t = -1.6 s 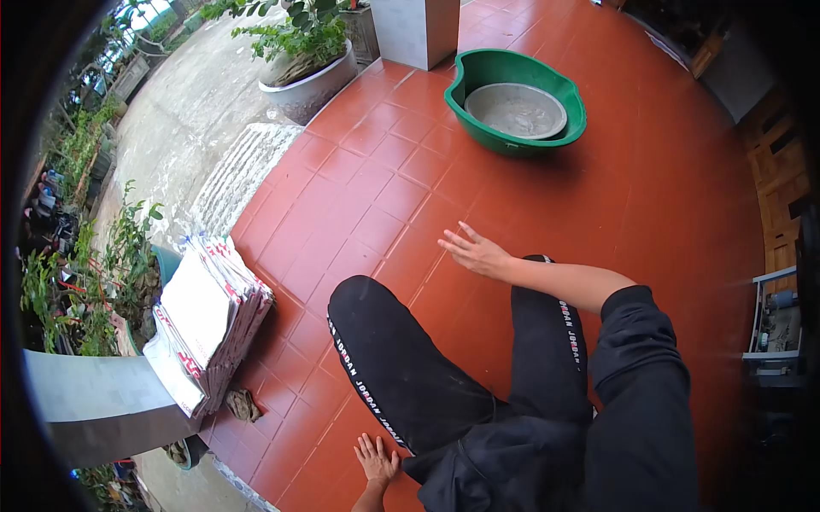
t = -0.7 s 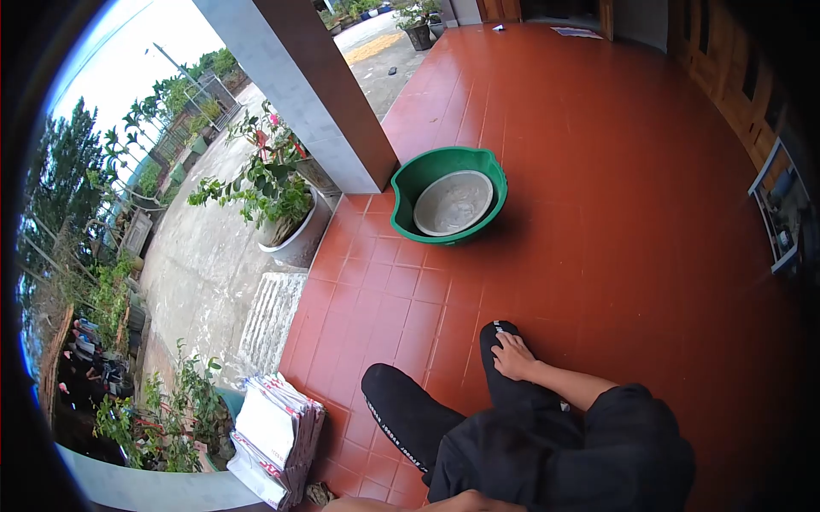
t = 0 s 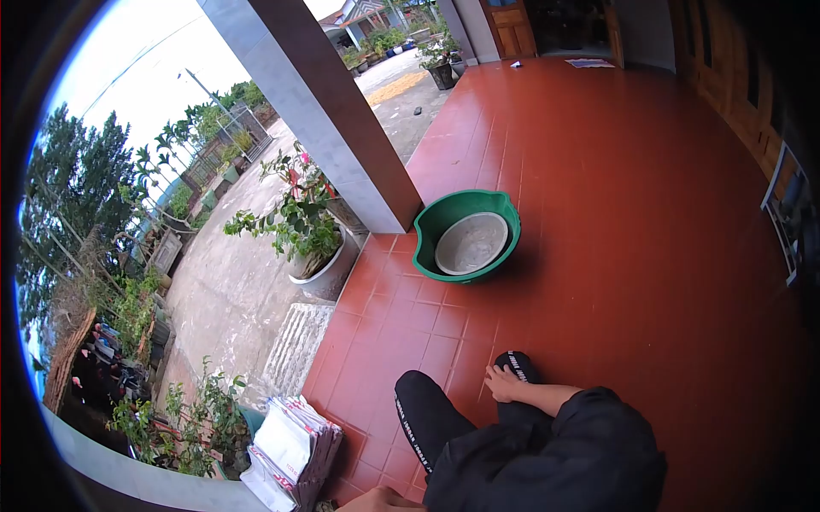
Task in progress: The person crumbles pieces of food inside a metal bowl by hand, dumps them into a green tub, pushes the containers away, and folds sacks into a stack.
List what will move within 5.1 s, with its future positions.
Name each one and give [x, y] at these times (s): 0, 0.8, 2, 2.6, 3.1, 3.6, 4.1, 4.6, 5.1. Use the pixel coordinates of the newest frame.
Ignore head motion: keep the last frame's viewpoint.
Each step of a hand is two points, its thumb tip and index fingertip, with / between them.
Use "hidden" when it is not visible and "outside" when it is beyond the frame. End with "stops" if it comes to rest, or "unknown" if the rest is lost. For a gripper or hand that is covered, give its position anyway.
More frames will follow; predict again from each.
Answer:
left hand: outside [452, 490]/[455, 488] [394, 432]/[392, 425] [396, 473]/[382, 465] [388, 479]/[375, 475] [389, 480]/[377, 476] outside outside outside
right hand: [495, 392]/[491, 381] [502, 373]/[503, 358] [555, 367]/[569, 346] [561, 398]/[574, 386] [467, 307]/[468, 293] [453, 282]/[449, 270] [390, 391]/[378, 381] [367, 454]/[353, 438] [371, 448]/[362, 435]

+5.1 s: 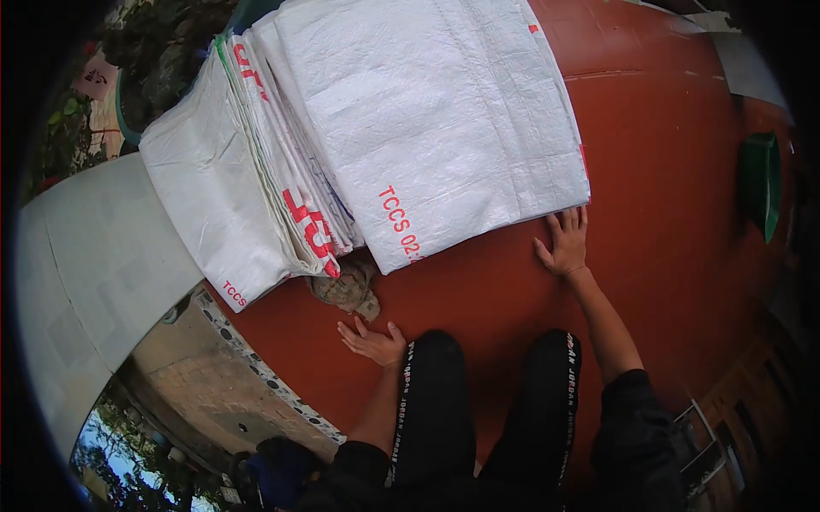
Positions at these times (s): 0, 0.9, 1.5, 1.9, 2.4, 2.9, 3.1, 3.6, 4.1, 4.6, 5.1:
stack of folded white sacks: [372, 141] [359, 116] [378, 125] [539, 251] [586, 419] [567, 448] [567, 472] [553, 479] stops
white 550SF woven sack: hidden hidden hidden hidden hidden hidden hidden hidden [572, 460] [575, 456] [519, 401]
crumpled brownish rag: [347, 287] [347, 287] [347, 287] [347, 287] [347, 287] [347, 287] [347, 287] [361, 314] [299, 358] stops
left hand: [392, 322]/[356, 318] [255, 262]/[268, 244] [269, 242]/[269, 239] [366, 271]/[370, 263] [545, 386]/[553, 374] [551, 422]/[558, 403] [557, 436]/[565, 408] [387, 312]/[392, 295] [392, 350]/[384, 344] [502, 438]/[504, 436] [516, 429]/[527, 404]
right hand: [536, 238]/[546, 207] [523, 180]/[517, 165] [531, 215]/[531, 206] [566, 324]/[569, 318] [537, 438]/[538, 431] [510, 470]/[513, 457] [514, 452]/[513, 442] [461, 419]/[465, 416] [547, 471]/[551, 478] [559, 463]/[559, 466] [476, 412]/[482, 406]

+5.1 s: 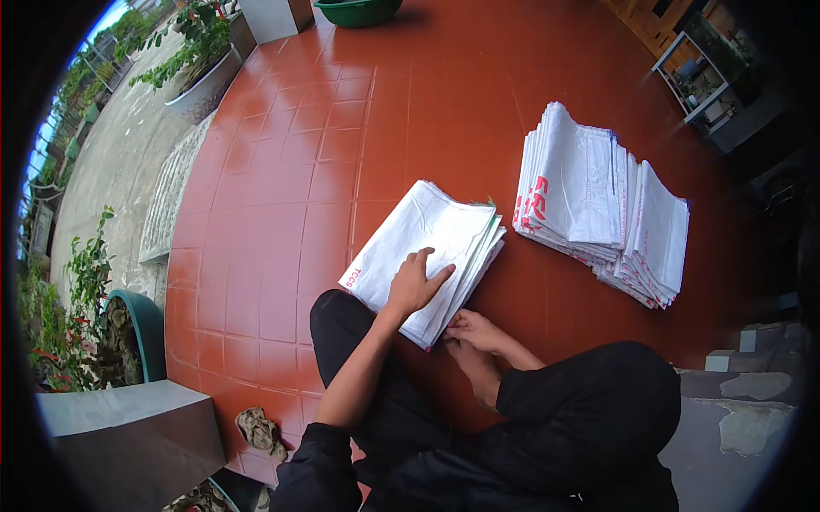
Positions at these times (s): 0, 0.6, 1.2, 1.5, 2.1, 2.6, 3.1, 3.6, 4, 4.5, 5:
stack of folded white sacks: [600, 207] [600, 207] [602, 203] [611, 205] [625, 217] stops
white 550SF woven sack: [423, 260] [411, 254] [404, 247] [382, 237] [372, 233] [377, 219] [383, 253] [377, 209] [341, 186] [236, 166] [255, 178]
left hand: [452, 269]/[429, 251] [445, 320]/[440, 265] [432, 309]/[427, 257] [394, 289]/[394, 256] [390, 248]/[390, 244] [351, 130]/[344, 141] [391, 191]/[380, 205] [349, 71]/[352, 75] unknown
right hand: [450, 323]/[449, 313] [487, 243]/[479, 223] [521, 211]/[525, 197] [540, 215]/[546, 204] [520, 293]/[525, 274] [477, 197]/[491, 164] [496, 239]/[466, 220] [453, 241]/[464, 224] [446, 231]/[457, 222] [446, 242]/[454, 227] [429, 169]/[427, 168]

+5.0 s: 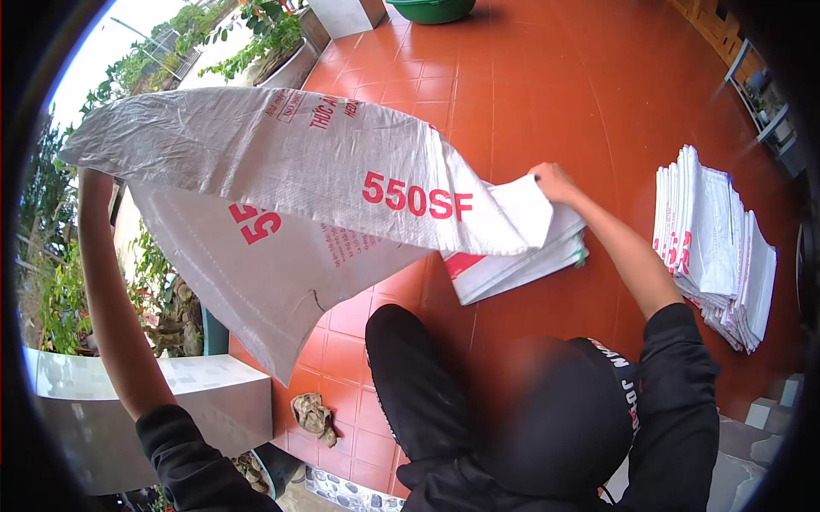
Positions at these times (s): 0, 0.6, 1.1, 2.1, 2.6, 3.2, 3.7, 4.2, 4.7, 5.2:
white 550SF woven sack: [340, 186] [602, 121] [642, 181] [514, 235] [501, 106] [480, 212] [482, 242] [476, 245] stops
left hand: [113, 118]/[121, 106] [415, 199]/[396, 164] [451, 247]/[437, 231] [351, 352]/[357, 346] [264, 132]/[262, 132] [271, 331]/[272, 326] [286, 335]/[290, 331] [259, 339]/[262, 337] [229, 278]/[229, 271] [282, 194]/[274, 194]
right hand: [529, 183]/[527, 180] [704, 97]/[694, 79] unknown

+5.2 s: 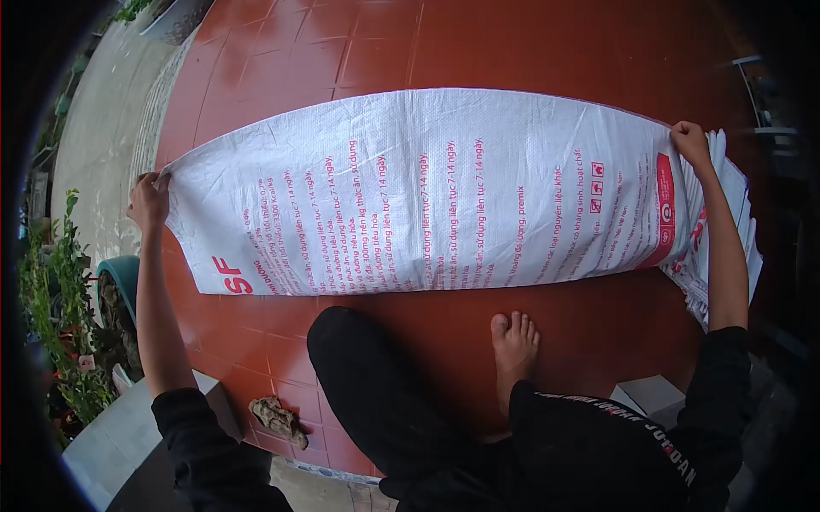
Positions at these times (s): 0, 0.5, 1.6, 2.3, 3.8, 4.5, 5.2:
white 550SF woven sack: [429, 198] [427, 205] [430, 184] [432, 173] [514, 185] [511, 183] [522, 186]
left hand: [164, 174]/[156, 175] [196, 209]/[172, 207] [199, 276]/[202, 283] [219, 286]/[220, 280] [385, 252]/[377, 264] [386, 255]/[373, 258] [393, 254]/[379, 258]
right hand: [673, 131]/[671, 136] [657, 161]/[676, 146] [644, 240]/[646, 233] [694, 196]/[682, 185] [431, 294]/[419, 274] [610, 297]/[628, 305] [638, 292]/[626, 272]

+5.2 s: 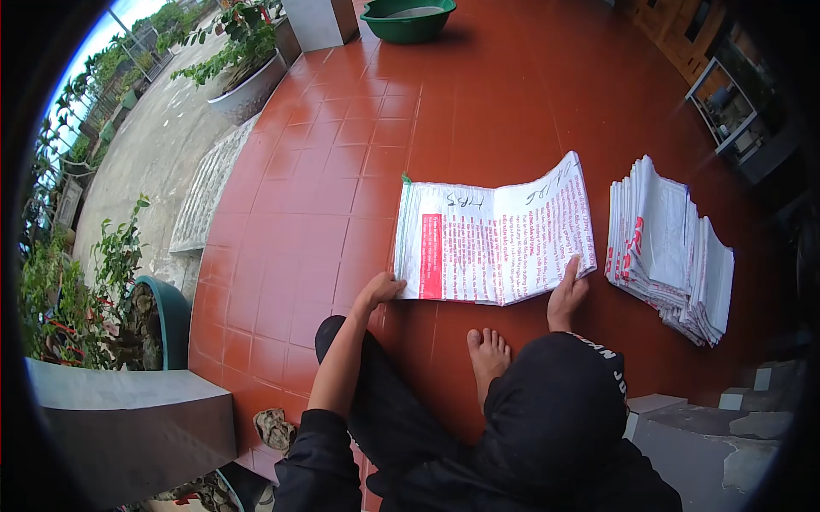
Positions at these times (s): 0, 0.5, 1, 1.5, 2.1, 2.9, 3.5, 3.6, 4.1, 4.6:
white 550SF woven sack: [495, 241] [459, 248] [460, 245] [455, 246] [453, 242] [449, 248] [433, 260] [402, 258] [239, 334] [237, 311]
left hand: [405, 281]/[395, 288] [413, 291]/[415, 295] [415, 293]/[416, 298] [413, 299]/[416, 302] [425, 285]/[430, 292] [384, 246]/[387, 249] [379, 260]/[368, 262] [348, 260]/[339, 264] [234, 381]/[243, 389] [255, 350]/[255, 349]
right hand: [571, 261]/[562, 257] [439, 303]/[426, 280] [444, 296]/[435, 273] [434, 317]/[426, 287] [443, 291]/[432, 270] [522, 229]/[512, 224] [507, 253]/[508, 274] [505, 266]/[512, 279] [501, 288]/[511, 296] [502, 292]/[512, 301]

